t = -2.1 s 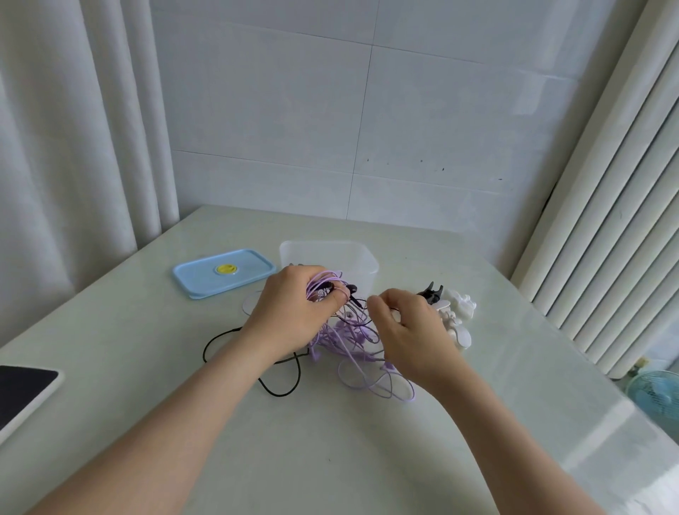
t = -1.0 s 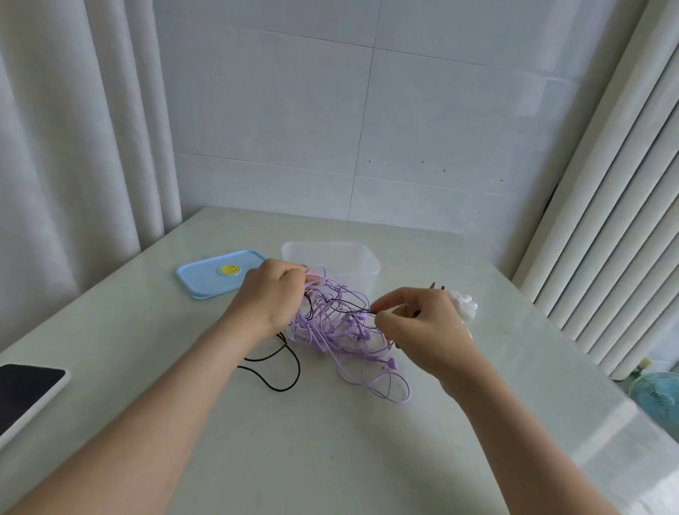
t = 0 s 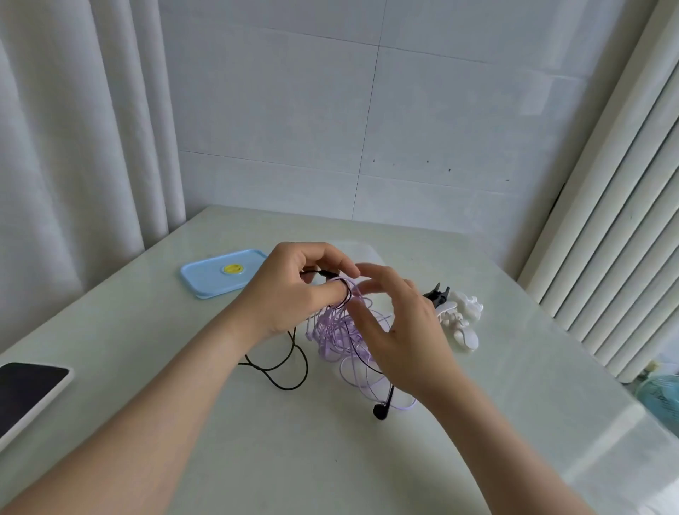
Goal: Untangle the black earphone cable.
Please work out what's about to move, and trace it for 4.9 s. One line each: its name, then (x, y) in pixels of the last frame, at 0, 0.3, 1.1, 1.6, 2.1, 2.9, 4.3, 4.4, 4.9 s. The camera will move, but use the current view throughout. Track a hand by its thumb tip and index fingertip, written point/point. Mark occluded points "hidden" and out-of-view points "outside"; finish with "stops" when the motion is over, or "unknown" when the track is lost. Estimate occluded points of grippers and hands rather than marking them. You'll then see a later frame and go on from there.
black earphone cable: (295, 348) (290, 341) (298, 353) (300, 358) (300, 363) (302, 365) (289, 355) stops
tangled purple earphones: (339, 336) (358, 323) (376, 331) (375, 331) (363, 333) (357, 325) (359, 322) (358, 322) (353, 319)
left hand: (344, 286)/(357, 273) (323, 252)/(332, 267) (358, 291)/(345, 293) (334, 295)/(346, 294) (329, 291)/(334, 296) (333, 295)/(328, 297) (336, 286)/(331, 295) (337, 284)/(335, 290) (323, 286)/(323, 294)
right hand: (353, 303)/(353, 270) (383, 282)/(371, 280) (414, 271)/(394, 267) (413, 291)/(393, 264) (394, 292)/(383, 277) (389, 327)/(370, 317) (396, 297)/(391, 302) (395, 296)/(393, 305) (385, 302)/(386, 302)

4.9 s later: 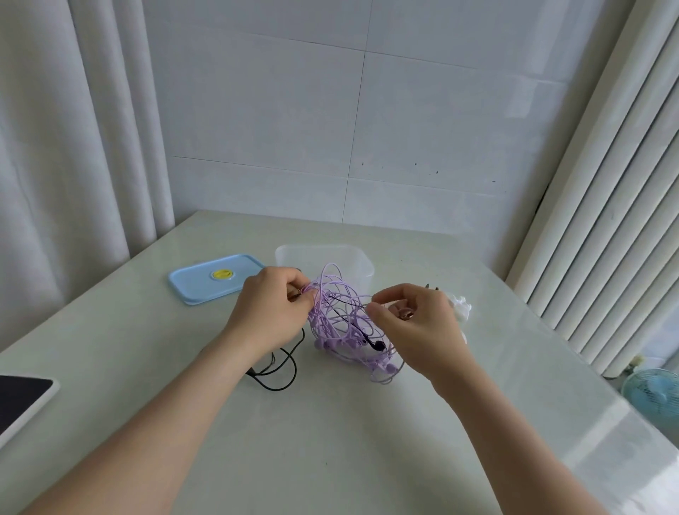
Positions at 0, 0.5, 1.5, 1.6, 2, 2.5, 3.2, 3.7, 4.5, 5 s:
tangled purple earphones: (343, 322) (333, 313) (339, 316) (340, 315) (341, 316) (343, 328) (360, 319) (356, 327) (339, 327) (342, 330)
left hand: (313, 290)/(312, 298) (290, 276)/(293, 290) (307, 279)/(297, 303) (305, 277)/(301, 300) (320, 278)/(321, 300) (341, 286)/(342, 300) (339, 292)/(331, 283) (325, 296)/(317, 294) (320, 280)/(311, 299) (316, 269)/(318, 278)
right hand: (373, 304)/(375, 305) (396, 304)/(385, 288) (407, 274)/(387, 305) (412, 276)/(390, 305) (407, 320)/(400, 319) (346, 299)/(350, 280) (415, 312)/(395, 289) (390, 296)/(381, 286) (351, 316)/(356, 324) (365, 307)/(365, 304)

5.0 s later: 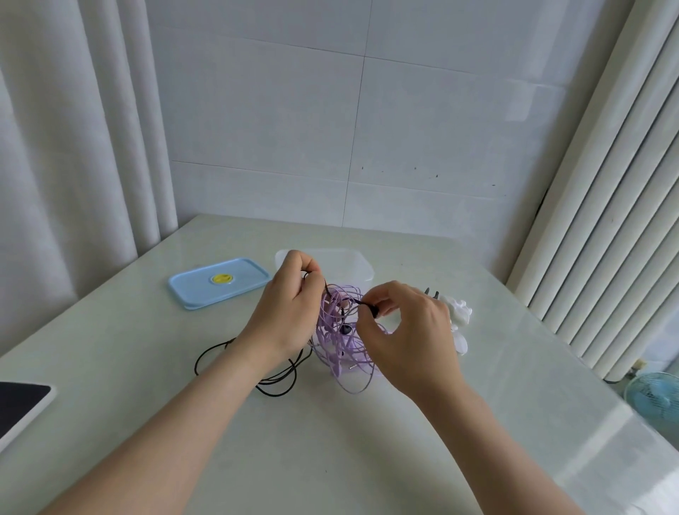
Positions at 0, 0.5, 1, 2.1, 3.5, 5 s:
tangled purple earphones: (342, 334) (342, 339) (343, 344) (354, 347) (353, 343) (355, 337)
left hand: (315, 273)/(318, 282) (318, 276)/(323, 286) (327, 278)/(329, 290) (351, 291)/(347, 286) (345, 300)/(345, 288) (330, 262)/(335, 268)
right hand: (365, 311)/(365, 309) (348, 318)/(350, 310) (342, 326)/(345, 302) (358, 299)/(378, 314) (358, 310)/(376, 312) (375, 286)/(363, 294)

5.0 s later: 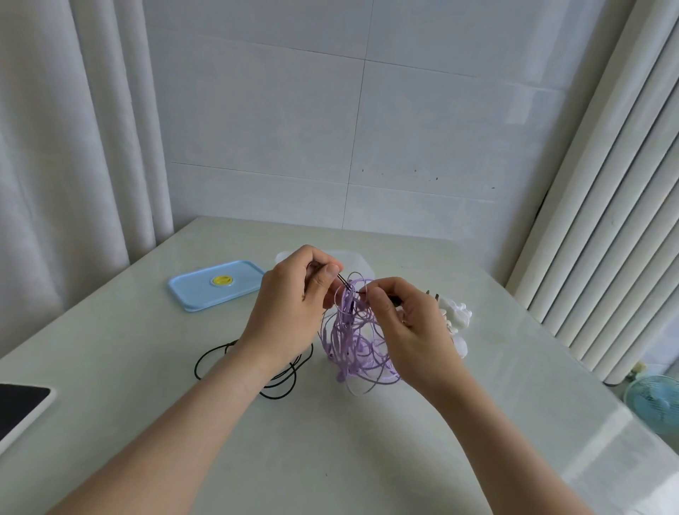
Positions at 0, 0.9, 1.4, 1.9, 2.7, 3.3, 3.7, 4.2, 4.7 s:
black earphone cable: (284, 376) (285, 377) (287, 377) (291, 385) (287, 388) (288, 387) (298, 387) (296, 384) (297, 380)
tangled purple earphones: (355, 340) (369, 341) (367, 342) (361, 345) (360, 350) (355, 349) (368, 346) stops
left hand: (331, 265)/(336, 271) (344, 271)/(348, 279) (323, 282)/(348, 286) (360, 291)/(345, 294) (347, 300)/(360, 299) (359, 296)/(359, 294) (359, 289)/(359, 294) (357, 291)/(360, 298) (341, 280)/(344, 288)
right hand: (376, 289)/(363, 297) (387, 291)/(379, 299) (385, 291)/(380, 296) (377, 294)/(371, 303) (378, 296)/(374, 302) (370, 294)/(370, 297) (380, 291)/(387, 277) (382, 299)/(381, 279) (380, 293)/(371, 297)

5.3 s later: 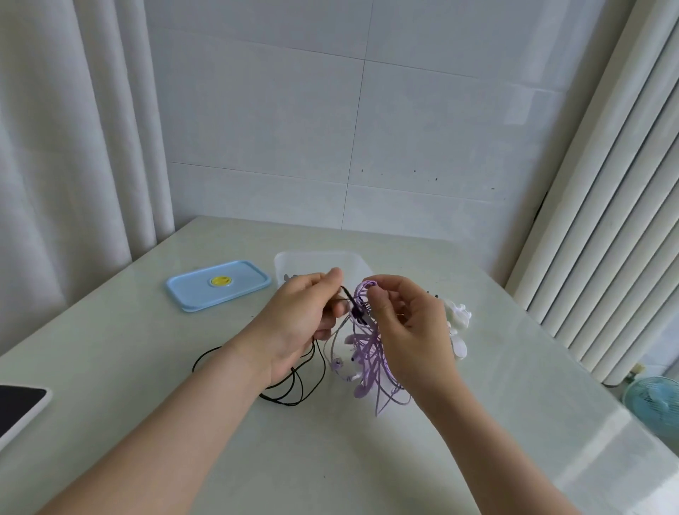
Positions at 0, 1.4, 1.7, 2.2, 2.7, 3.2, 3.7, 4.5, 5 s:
black earphone cable: (296, 379) (288, 378) (287, 377) (287, 378) (293, 376) (297, 381) (297, 378) (299, 356) (297, 357)
tangled purple earphones: (369, 350) (362, 350) (366, 349) (368, 349) (368, 346) (370, 350) (364, 348) (361, 353) (362, 370)
left hand: (338, 271)/(338, 295) (350, 281)/(349, 285) (348, 279)/(344, 281) (363, 294)/(356, 290) (352, 289)/(350, 287) (358, 288)/(359, 290) (341, 273)/(349, 298) (304, 242)/(311, 266) (284, 234)/(298, 257)
right hand: (374, 287)/(366, 287) (366, 297)/(357, 290) (369, 296)/(367, 293) (375, 291)/(372, 287) (371, 289)/(370, 279) (373, 301)/(370, 285) (369, 293)/(362, 291) (351, 318)/(369, 295) (356, 328)/(340, 332)

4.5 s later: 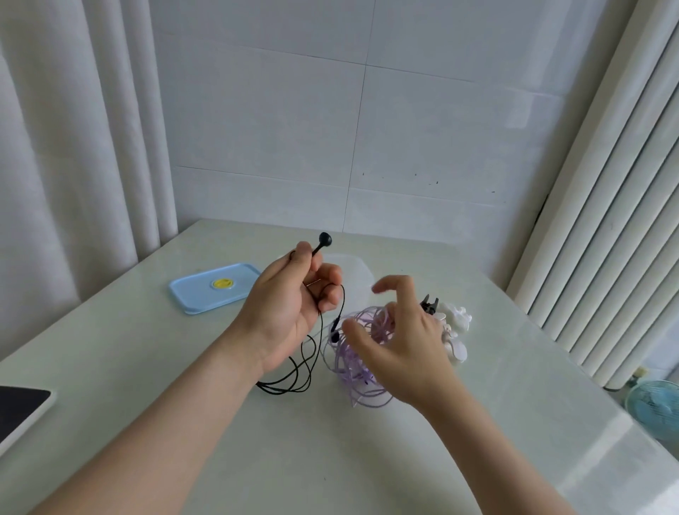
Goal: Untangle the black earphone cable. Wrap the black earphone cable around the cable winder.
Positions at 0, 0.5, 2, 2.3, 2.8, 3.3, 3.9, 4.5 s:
black earphone cable: (300, 359) (298, 360) (281, 355) (282, 367) (270, 399) (277, 401) (294, 398) (304, 431)
tangled purple earphones: (361, 356) (362, 373) (366, 365) (373, 348) stops
left hand: (305, 246)/(312, 269) (285, 238)/(299, 261) (298, 252)/(299, 283) (288, 274)/(305, 311) (249, 345)/(245, 329) (254, 328)/(255, 333) (274, 280)/(283, 289) (389, 338)/(386, 350)
right hand: (352, 321)/(369, 298) (356, 331)/(340, 335) (356, 329)/(379, 289) (380, 308)/(386, 284) (296, 345)/(275, 337) (288, 387)/(288, 374) (323, 338)/(316, 337) (440, 347)/(445, 319)

